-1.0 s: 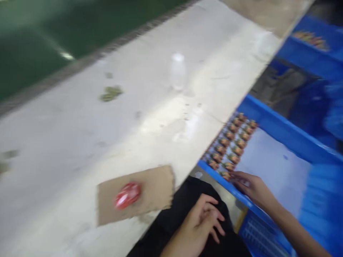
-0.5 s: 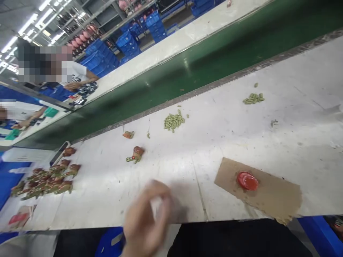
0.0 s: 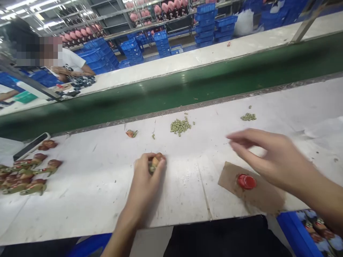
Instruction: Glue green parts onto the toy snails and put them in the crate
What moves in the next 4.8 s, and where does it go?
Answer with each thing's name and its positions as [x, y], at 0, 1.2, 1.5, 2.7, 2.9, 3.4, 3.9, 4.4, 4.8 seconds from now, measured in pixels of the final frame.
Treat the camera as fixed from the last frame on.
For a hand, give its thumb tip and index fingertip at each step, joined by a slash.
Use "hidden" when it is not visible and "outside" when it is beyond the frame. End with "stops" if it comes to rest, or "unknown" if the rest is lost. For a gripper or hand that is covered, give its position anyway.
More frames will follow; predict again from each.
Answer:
brown and green toy snail: [155, 163] [201, 207] [235, 210] [242, 210] [243, 207] [245, 209] [244, 209] [242, 203] [242, 203]
small green plastic part: hidden [244, 167] [257, 205] [257, 178] [260, 178] [254, 197] [249, 199] [240, 190] [240, 190]
left hand: [162, 159]/[159, 158] [209, 202]/[214, 194] [248, 210]/[245, 193] [247, 206]/[253, 207] [249, 205]/[252, 206] [254, 210]/[255, 205] [254, 212]/[256, 207] [239, 195]/[242, 199] [240, 195]/[241, 200]

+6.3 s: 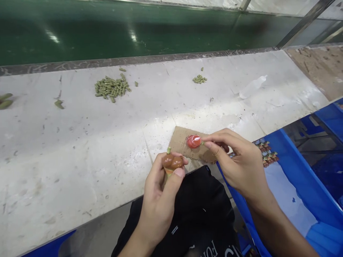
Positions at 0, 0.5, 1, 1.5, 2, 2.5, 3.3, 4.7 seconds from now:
brown and green toy snail: [173, 165] [183, 168] [185, 171] [187, 171] [193, 178] [241, 199] hidden hidden
small green plastic part: [169, 151] [180, 153] [183, 156] [186, 157] [195, 162] hidden hidden hidden
small green plastic part: [203, 143] [199, 139] [199, 157] [196, 160] [205, 167] hidden hidden hidden
left hand: [182, 163]/[182, 160] [193, 168]/[193, 164] [198, 171]/[196, 165] [199, 174]/[197, 166] [206, 182]/[204, 177] [237, 206]/[234, 200] [235, 186]/[229, 185] [160, 212]/[174, 217]
right hand: [206, 143]/[198, 145] [205, 139]/[196, 141] [199, 154]/[197, 154] [197, 158]/[194, 160] [211, 172]/[204, 162] [248, 202]/[240, 191] unknown

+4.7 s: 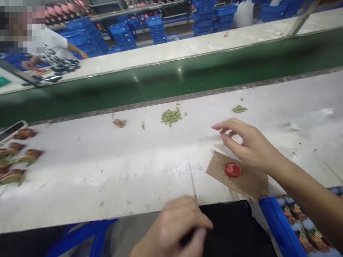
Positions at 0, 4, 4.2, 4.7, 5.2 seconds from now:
brown and green toy snail: hidden [129, 156] [129, 156] [129, 156] [159, 152]
brown and green toy snail: hidden [41, 160] [88, 162] [121, 156] [118, 156]
brown and green toy snail: hidden [90, 159] [90, 159] [127, 157] [131, 152]
left hand: [202, 223]/[215, 233] [49, 150]/[42, 148] [84, 158]/[86, 157] [117, 155]/[121, 150] [125, 161]/[119, 147]

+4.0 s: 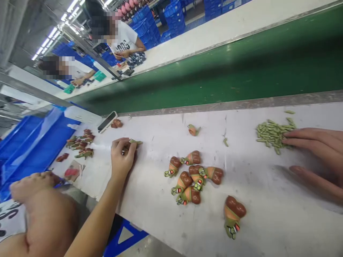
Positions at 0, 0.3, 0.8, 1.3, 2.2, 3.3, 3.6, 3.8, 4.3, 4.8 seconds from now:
brown and green toy snail: [212, 174] [212, 174] [212, 174] [259, 183] outside hidden hidden outside hidden hidden
brown and green toy snail: [130, 146] [166, 162] [203, 171] [200, 169] [195, 166] stops
brown and green toy snail: [173, 167] [173, 167] [221, 182] [223, 173] stops
left hand: [136, 139]/[131, 136] [167, 161]/[168, 160] [209, 175]/[209, 168] [239, 205]/[233, 182] unknown

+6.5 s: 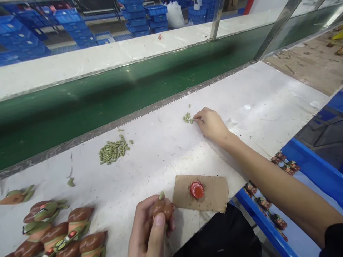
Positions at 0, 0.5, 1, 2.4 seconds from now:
brown and green toy snail: hidden [168, 211] [173, 209] [191, 216]
small green plastic part: hidden [161, 189] [165, 188] [185, 202]
small green plastic part: [192, 119] [194, 142] [197, 196] [208, 193]
right hand: [198, 119]/[192, 123] [196, 187]/[183, 193] [198, 197]/[193, 195] [207, 189]/[204, 193]

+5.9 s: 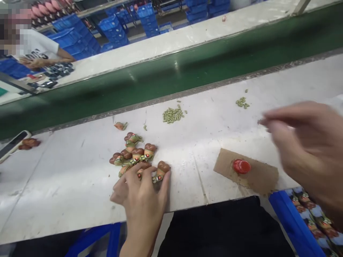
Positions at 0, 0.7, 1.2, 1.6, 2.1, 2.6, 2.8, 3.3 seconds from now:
brown and green toy snail: [161, 171] [179, 183] [201, 181] [218, 181] [221, 184] [224, 188] stops
small green plastic part: hidden hidden [236, 144] [252, 163] [251, 164] [251, 176] [240, 181] [237, 180]
left hand: [164, 171]/[158, 170] [191, 177]/[187, 164] [209, 175]/[211, 168] [225, 177]/[228, 170] [228, 182]/[231, 175] [230, 187]/[236, 181] [230, 188]/[238, 183] [232, 188]/[240, 186]
right hand: [256, 119]/[242, 116] [186, 119]/[184, 122] [232, 146]/[231, 144] [251, 163]/[251, 164] [255, 166]/[247, 167] [251, 174]/[250, 175] [242, 179]/[242, 180] [237, 178]/[238, 179]

